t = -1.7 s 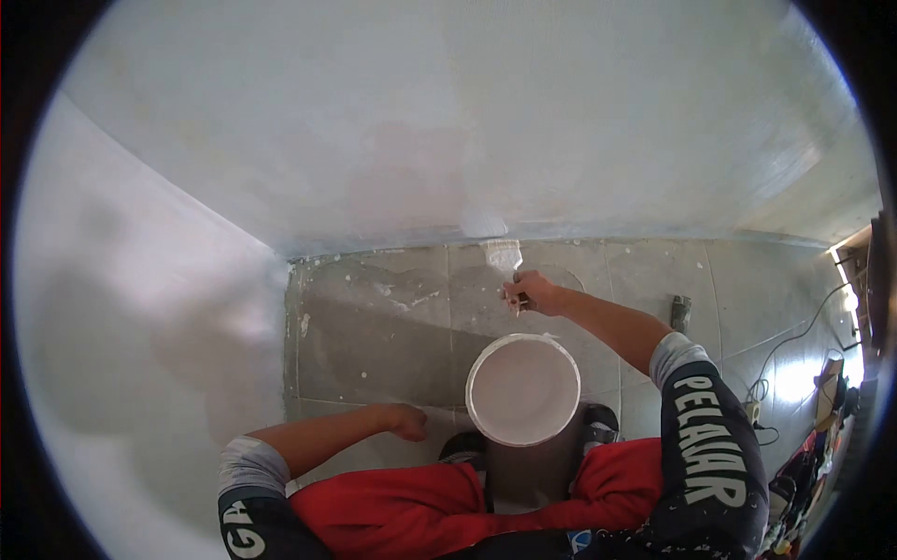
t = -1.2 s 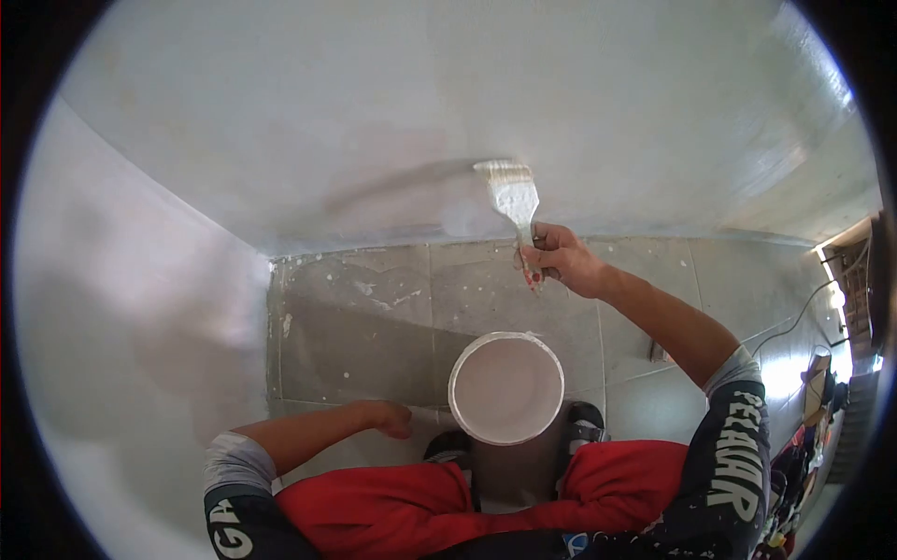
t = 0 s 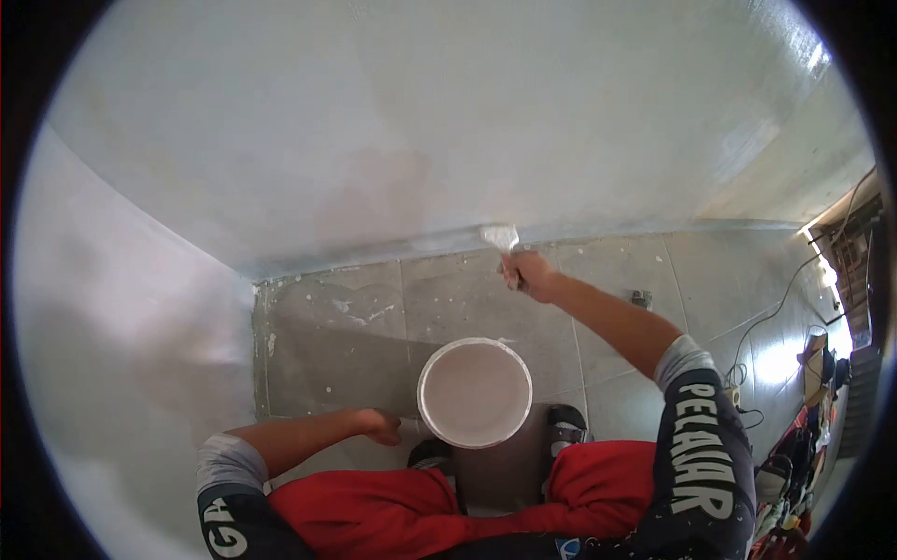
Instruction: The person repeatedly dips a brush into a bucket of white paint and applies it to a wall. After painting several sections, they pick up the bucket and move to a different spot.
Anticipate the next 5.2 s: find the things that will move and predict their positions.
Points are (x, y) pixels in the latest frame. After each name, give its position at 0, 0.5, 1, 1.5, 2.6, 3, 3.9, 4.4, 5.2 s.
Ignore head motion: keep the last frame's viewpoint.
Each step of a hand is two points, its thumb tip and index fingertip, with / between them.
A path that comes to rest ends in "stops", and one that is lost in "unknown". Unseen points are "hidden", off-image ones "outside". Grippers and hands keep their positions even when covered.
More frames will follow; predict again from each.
paintbrush with white paint: (505, 244) (518, 263) (562, 214) (496, 378) (432, 266) (428, 269) (453, 277) (460, 196) (475, 238)
left hand: (394, 434)/(386, 427) (408, 431)/(401, 426) (410, 428)/(418, 423) (415, 420)/(416, 417) (388, 438)/(380, 434) (389, 431)/(384, 426) (399, 433)/(391, 426) (403, 428)/(398, 422) (402, 426)/(397, 420)
right hand: (501, 253)/(500, 264) (515, 274)/(519, 285) (575, 247)/(576, 253) (531, 366)/(536, 361) (433, 273)/(434, 284) (430, 287)/(432, 295) (454, 292)/(456, 301) (478, 224)/(474, 237) (479, 256)/(480, 268)

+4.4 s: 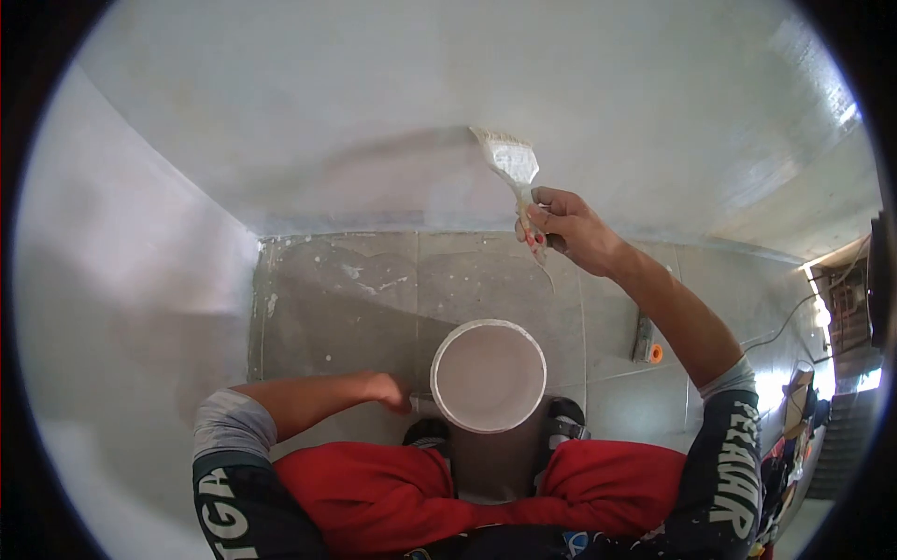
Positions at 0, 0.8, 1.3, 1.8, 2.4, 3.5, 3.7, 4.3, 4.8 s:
paintbrush with white paint: (517, 172) (509, 219) (548, 253) (510, 382) (492, 384) (493, 370) (493, 370) (481, 366) (469, 368)
left hand: (405, 405)/(399, 399) (405, 403)/(398, 396) (407, 399)/(408, 394) (422, 397)/(423, 393) (423, 400)/(415, 396) (421, 403)/(416, 399) stops
right hand: (528, 204)/(521, 216) (509, 238)/(508, 250) (596, 283)/(595, 286) (530, 388)/(547, 384) (507, 373)/(517, 372) (559, 314)/(562, 307) (545, 353)/(537, 346) (503, 372)/(500, 363) (481, 389)/(469, 377)

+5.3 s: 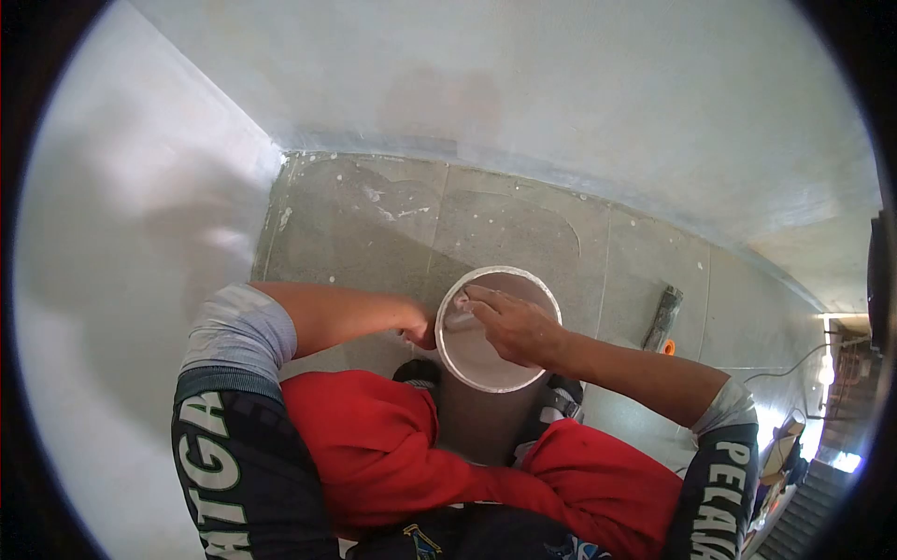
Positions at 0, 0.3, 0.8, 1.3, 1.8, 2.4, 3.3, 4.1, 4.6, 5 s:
white paint bucket: (498, 330) (498, 330) (498, 330) (498, 330) (498, 330) (498, 330) (515, 323) (530, 333) (543, 342) (592, 405)
left hand: (429, 340)/(430, 337) (435, 334)/(438, 335) (434, 342)/(434, 338) (431, 341)/(430, 339) (426, 338)/(436, 337) (430, 341)/(442, 337) (483, 243)/(469, 269) (516, 294)/(507, 284) (538, 323)/(529, 304) (627, 435)/(605, 406)
right hand: (492, 326)/(472, 301) (483, 319)/(482, 291) (480, 304)/(481, 297) (485, 301)/(487, 292) (571, 339)/(553, 315) (581, 370)/(562, 329) (581, 313)/(588, 317) (577, 306)/(578, 304) (598, 304)/(588, 293) (732, 514)/(744, 485)

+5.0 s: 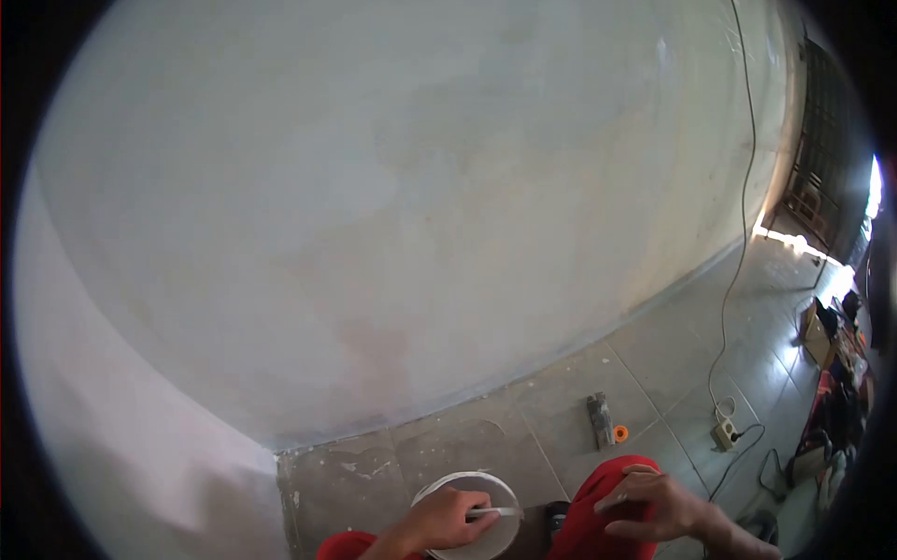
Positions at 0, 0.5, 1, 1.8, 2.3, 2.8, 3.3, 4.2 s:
white paint bucket: (467, 515) (495, 502) (492, 453) hidden hidden hidden hidden hidden
left hand: (495, 519)/(483, 513) (500, 514)/(488, 504) (513, 459)/(497, 455) unknown
right hand: (613, 516)/(606, 497) (589, 473)/(588, 470) (599, 444)/(603, 436) unknown

